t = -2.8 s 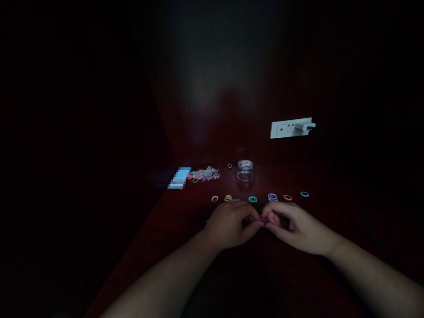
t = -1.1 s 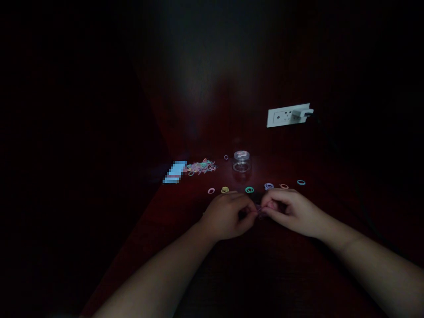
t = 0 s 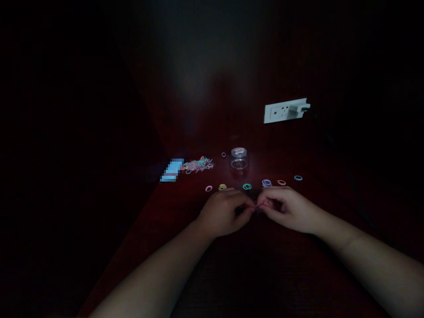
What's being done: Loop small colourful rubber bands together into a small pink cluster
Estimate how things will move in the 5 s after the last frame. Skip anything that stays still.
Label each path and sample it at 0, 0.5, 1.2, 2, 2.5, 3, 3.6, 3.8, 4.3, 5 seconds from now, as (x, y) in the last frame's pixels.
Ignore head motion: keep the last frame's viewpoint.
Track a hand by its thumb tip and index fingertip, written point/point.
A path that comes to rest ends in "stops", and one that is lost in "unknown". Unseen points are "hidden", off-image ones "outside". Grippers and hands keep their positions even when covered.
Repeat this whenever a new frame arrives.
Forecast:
small purple rubber band: (256, 207) (256, 207) (255, 205) (256, 204) (271, 196) (257, 205) (257, 207) (258, 207) (289, 195) hidden
left hand: (252, 210)/(254, 209) (253, 210)/(251, 210) (251, 208)/(250, 208) (249, 208)/(251, 208) (249, 208)/(249, 208) (252, 209)/(254, 209) (256, 212)/(255, 208) (251, 210)/(253, 209) (243, 208)/(244, 209) (241, 206)/(243, 208)
right hand: (261, 208)/(260, 211) (261, 208)/(259, 211) (261, 204)/(261, 208) (261, 204)/(262, 211) (273, 194)/(276, 199) (262, 206)/(266, 212) (262, 209)/(269, 214) (262, 208)/(271, 213) (293, 193)/(296, 196) (298, 200)/(301, 201)

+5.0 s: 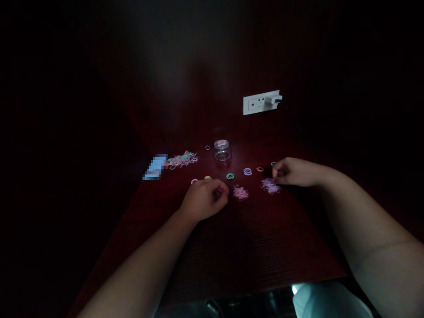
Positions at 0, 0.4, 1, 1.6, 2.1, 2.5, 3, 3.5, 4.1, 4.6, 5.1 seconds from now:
small pink rubber band: hidden hidden hidden hidden hidden (183, 169) (231, 179) (237, 187) stops
left hand: (224, 193)/(226, 195) (192, 171)/(193, 169) (182, 174)/(184, 168) (180, 172)/(181, 168) (181, 173)/(183, 170) (183, 169)/(183, 169) (226, 181)/(225, 183) (234, 190)/(231, 187) (232, 188)/(235, 189) (234, 190)/(236, 192) (234, 191)/(236, 193)
right hand: (274, 182)/(277, 183) (274, 161)/(279, 163) (266, 164)/(270, 168) (265, 164)/(270, 168) (262, 167)/(269, 171) (261, 167)/(268, 171) (242, 185)/(240, 181) (241, 187)/(244, 189) (243, 185)/(244, 189) (244, 188)/(244, 192) (245, 188)/(244, 192)

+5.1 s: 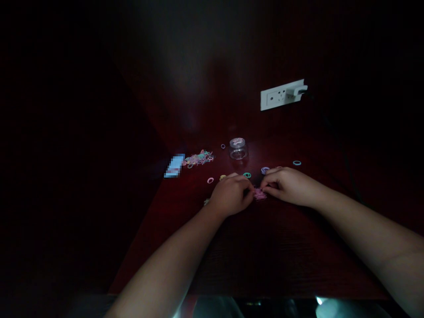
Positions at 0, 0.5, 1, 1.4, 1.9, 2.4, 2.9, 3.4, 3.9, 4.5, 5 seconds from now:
left hand: (253, 192)/(254, 194) (253, 191)/(253, 193) (258, 193)/(256, 190) (255, 192)/(254, 192) (252, 191)/(251, 191) (250, 192)/(253, 188) (253, 192)/(256, 188) (252, 191)/(254, 188) (253, 191)/(254, 191) (252, 192)/(254, 190) (251, 197)/(263, 193)
right hand: (265, 188)/(263, 193) (265, 189)/(264, 193) (264, 189)/(263, 194) (262, 189)/(263, 195) (263, 188)/(263, 194) (264, 188)/(264, 193) (263, 188)/(263, 192) (263, 188)/(263, 192) (263, 188)/(263, 193) (266, 179)/(270, 186) (270, 170)/(274, 178)

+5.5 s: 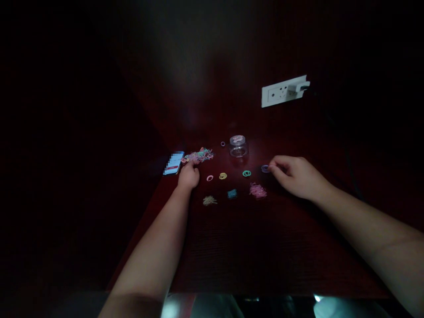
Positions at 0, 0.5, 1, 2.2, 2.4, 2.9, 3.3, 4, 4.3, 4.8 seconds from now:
small yellow rubber band: hidden hidden hidden (201, 163) (204, 162) (242, 172) (254, 210) (257, 227) (256, 225) (239, 212)
left hand: (195, 168)/(200, 162) (202, 168)/(204, 161) (203, 167)/(204, 161) (202, 162)/(201, 161) (205, 163)/(204, 163) (233, 173)/(236, 175) (245, 212)/(248, 214) (253, 227)/(252, 225) (254, 227)/(254, 224) (237, 214)/(235, 213)
right hand: (270, 168)/(273, 175) (270, 167)/(273, 175) (269, 168)/(272, 176) (267, 171)/(271, 180) (263, 176)/(270, 185) (255, 186)/(250, 177) (259, 217)/(253, 212) (256, 229)/(262, 232) (258, 227)/(261, 231) (239, 214)/(243, 221)

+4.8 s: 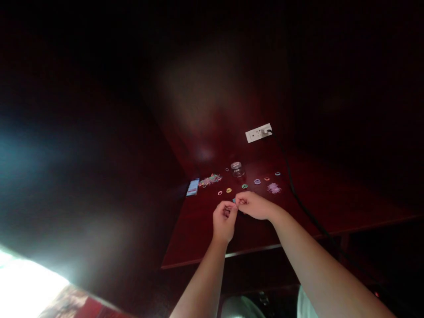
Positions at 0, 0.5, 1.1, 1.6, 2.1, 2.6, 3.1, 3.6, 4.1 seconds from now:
small yellow rubber band: (237, 204) (235, 188) (235, 188) (239, 189) (239, 189) (226, 190) (237, 194) (227, 192) (220, 205)
left hand: (235, 205)/(235, 206) (233, 190)/(235, 190) (233, 188)/(234, 188) (236, 190)/(237, 191) (236, 191)/(237, 191) (225, 190)/(225, 191) (235, 194)/(235, 195) (225, 193)/(224, 195) (219, 206)/(219, 206)
right hand: (237, 205)/(239, 208) (233, 189)/(238, 192) (235, 189)/(239, 192) (240, 188)/(243, 192) (239, 189)/(242, 192) (241, 188)/(241, 189) (239, 192)/(240, 195) (240, 192)/(241, 195) (241, 193)/(244, 195)

